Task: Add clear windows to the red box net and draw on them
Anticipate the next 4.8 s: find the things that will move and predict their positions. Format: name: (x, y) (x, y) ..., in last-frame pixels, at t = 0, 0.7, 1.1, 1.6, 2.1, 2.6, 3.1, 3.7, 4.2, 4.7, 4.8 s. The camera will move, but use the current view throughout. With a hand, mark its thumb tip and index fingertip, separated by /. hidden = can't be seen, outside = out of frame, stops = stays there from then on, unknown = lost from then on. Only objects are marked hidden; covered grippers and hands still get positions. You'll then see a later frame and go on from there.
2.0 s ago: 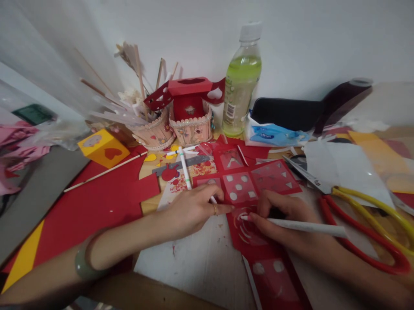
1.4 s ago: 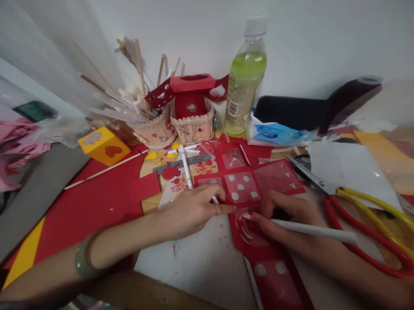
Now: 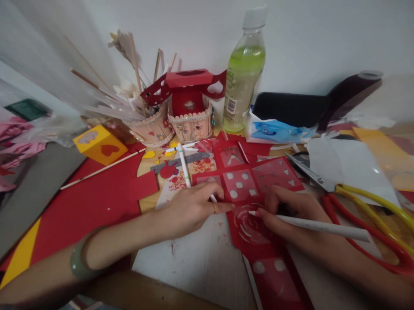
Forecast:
white marker with pink tip: (307, 224) (331, 214) (315, 213) (317, 213) (319, 214) (323, 214) (326, 214) (334, 212) (338, 261) (331, 266) (328, 265)
right hand: (258, 208)/(278, 221) (273, 200)/(293, 210) (266, 200)/(285, 214) (268, 201)/(285, 213) (271, 201)/(289, 213) (275, 200)/(294, 212) (275, 200)/(297, 212) (279, 200)/(302, 212) (274, 238)/(293, 251) (271, 244)/(293, 262) (269, 242)/(290, 259)

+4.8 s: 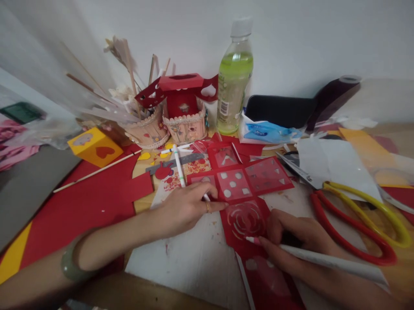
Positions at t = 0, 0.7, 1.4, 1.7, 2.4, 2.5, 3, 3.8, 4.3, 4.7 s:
red box net with cut-out windows: (238, 201) (238, 201) (238, 201) (238, 201) (238, 201) (238, 201) (245, 204) (256, 151) (266, 185) (268, 198)
white marker with pink tip: (313, 257) (318, 252) (333, 238) (328, 242) (323, 238) (330, 233) (412, 228) outside outside outside
left hand: (213, 205)/(219, 204) (214, 206)/(219, 202) (217, 207)/(219, 202) (214, 206)/(222, 204) (216, 206)/(219, 202) (218, 206)/(217, 202) (224, 218)/(230, 213) (224, 155)/(219, 161) (237, 196)/(226, 193) (237, 203)/(225, 204)
right hand: (259, 237)/(279, 253) (266, 235)/(287, 252) (275, 223)/(302, 238) (270, 226)/(294, 241) (270, 223)/(292, 238) (275, 213)/(297, 230) (321, 185)/(319, 191) (403, 161)/(382, 168) (385, 165)/(378, 162) (381, 167)/(369, 161)

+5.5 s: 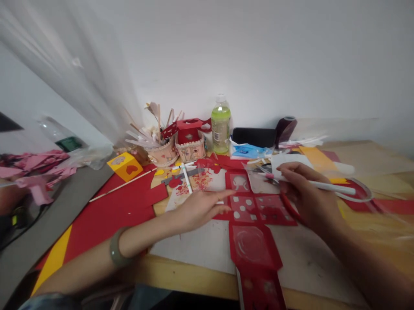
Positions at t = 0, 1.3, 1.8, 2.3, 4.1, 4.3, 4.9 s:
white marker with pink tip: (310, 183) hidden (224, 187) (200, 177) (195, 174) stops
small white marker cap: (220, 202) hidden (233, 164) (196, 159) (190, 162) stops
left hand: (225, 204)/(233, 192) (249, 255)/(259, 250) (196, 177)/(202, 172) (176, 165)/(176, 168) (220, 228)/(218, 241) (212, 234)/(215, 238) (227, 245)/(231, 237)

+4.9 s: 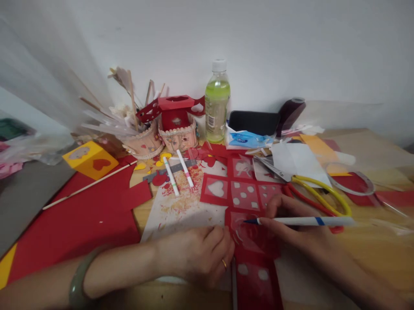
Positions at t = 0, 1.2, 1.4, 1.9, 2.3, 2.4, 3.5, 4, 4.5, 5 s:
white marker with blue tip and band: (301, 221) (291, 233) (289, 234) (290, 235) (291, 236) (294, 235) (296, 237) (296, 239) stops
right hand: (257, 216)/(270, 223) (248, 222)/(263, 234) (247, 222)/(262, 234) (247, 225)/(262, 237) (248, 225)/(263, 237) (248, 224)/(263, 237) (248, 226)/(262, 238) (250, 230)/(264, 240) stops

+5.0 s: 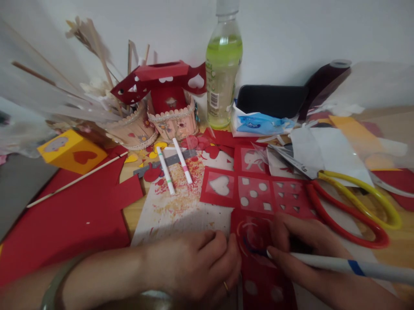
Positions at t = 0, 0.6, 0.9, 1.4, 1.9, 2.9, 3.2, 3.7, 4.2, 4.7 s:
white marker with blue tip and band: (335, 264) (332, 264) (333, 264) (349, 250) (360, 244) (364, 241) (370, 255) (363, 254) stops
right hand: (263, 241)/(283, 257) (260, 241)/(281, 256) (262, 242)/(283, 260) (282, 230)/(308, 247) (284, 222)/(311, 236) (288, 216)/(315, 231) (287, 225)/(318, 243) (283, 225)/(309, 241) (287, 226)/(314, 242) (288, 226)/(317, 245)

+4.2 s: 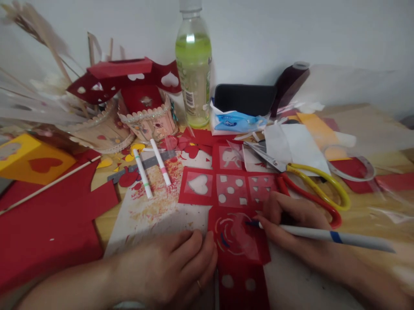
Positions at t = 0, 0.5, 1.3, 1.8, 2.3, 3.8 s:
white marker with blue tip and band: (317, 234) (318, 233) (321, 233) (324, 233) (326, 236) (316, 232)

